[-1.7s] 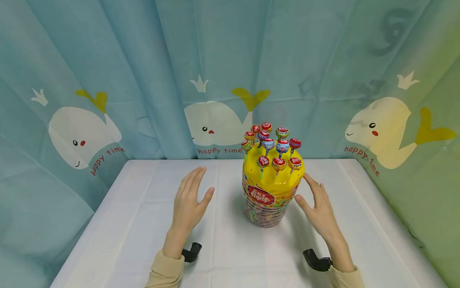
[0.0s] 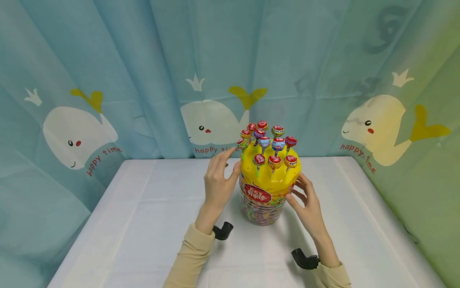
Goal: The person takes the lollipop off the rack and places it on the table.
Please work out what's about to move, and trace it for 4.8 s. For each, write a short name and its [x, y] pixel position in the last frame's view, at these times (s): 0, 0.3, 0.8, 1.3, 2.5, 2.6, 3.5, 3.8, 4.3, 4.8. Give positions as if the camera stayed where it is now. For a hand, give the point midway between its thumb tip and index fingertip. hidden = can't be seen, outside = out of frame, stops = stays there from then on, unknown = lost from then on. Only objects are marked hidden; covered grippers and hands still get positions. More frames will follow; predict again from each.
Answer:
green lollipop: [242, 145] [242, 145] [241, 144] [241, 144] [227, 161] [227, 163] [226, 172] [224, 176] [226, 183] [227, 184]
left hand: [237, 157] [240, 154] [241, 152] [241, 150] [226, 167] [226, 169] [225, 180] [223, 182] [224, 188] [226, 191]

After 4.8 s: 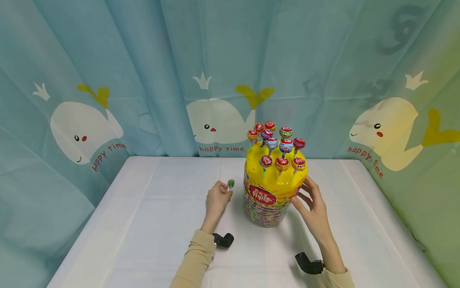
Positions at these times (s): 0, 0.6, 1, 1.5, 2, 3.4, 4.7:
left hand: [230, 191] [230, 192] [231, 187] [232, 181] [235, 177] [262, 167] [263, 165]

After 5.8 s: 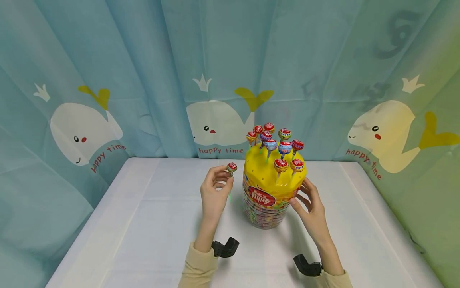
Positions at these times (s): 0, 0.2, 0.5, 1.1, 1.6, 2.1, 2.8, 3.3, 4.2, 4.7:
green and red lollipop: [231, 168] [230, 169] [227, 171] [222, 177] [222, 184] stops
left hand: [230, 173] [229, 174] [226, 176] [221, 183] [220, 188] [220, 188] [220, 189] [219, 190] [222, 180] [235, 177]

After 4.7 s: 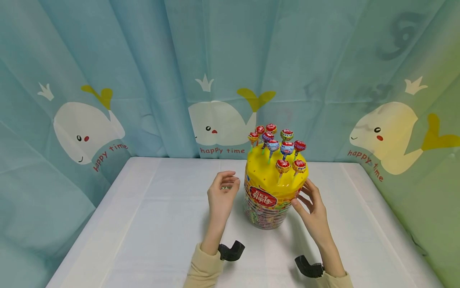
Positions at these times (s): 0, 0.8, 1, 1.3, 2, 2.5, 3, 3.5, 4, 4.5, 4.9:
orange lollipop: [283, 166] [283, 166] [283, 166] [283, 166] [283, 166] [284, 165] [281, 161] [264, 161] [248, 164] [236, 164] [227, 167]
left hand: [237, 177] [259, 180] [265, 179] [275, 176] [281, 173] [281, 171] [279, 167] [261, 168] [247, 170] [235, 170] [226, 171]

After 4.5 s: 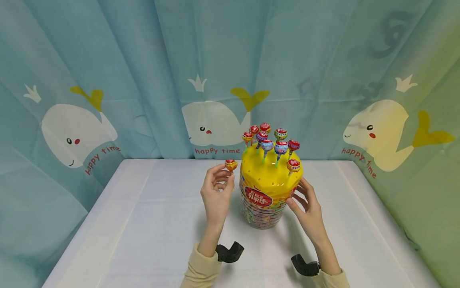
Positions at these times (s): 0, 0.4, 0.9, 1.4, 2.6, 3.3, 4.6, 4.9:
orange lollipop: [231, 165] [222, 167] [215, 173] [213, 180] [211, 185] stops
left hand: [230, 171] [221, 172] [214, 178] [211, 185] [208, 189] [207, 189] [219, 173] [225, 171]

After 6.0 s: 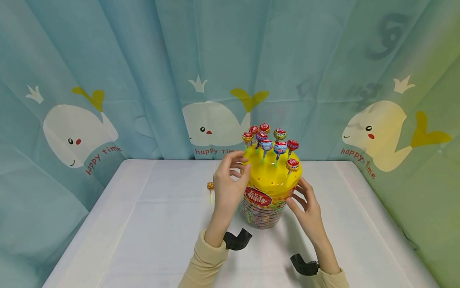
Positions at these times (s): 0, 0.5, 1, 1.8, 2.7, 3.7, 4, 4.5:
light blue lollipop: [266, 146] [266, 146] [266, 145] [266, 144] [242, 157] [217, 167] [213, 172] [207, 178]
left hand: [248, 160] [262, 153] [264, 151] [264, 150] [242, 164] [217, 174] [212, 179] [206, 184]

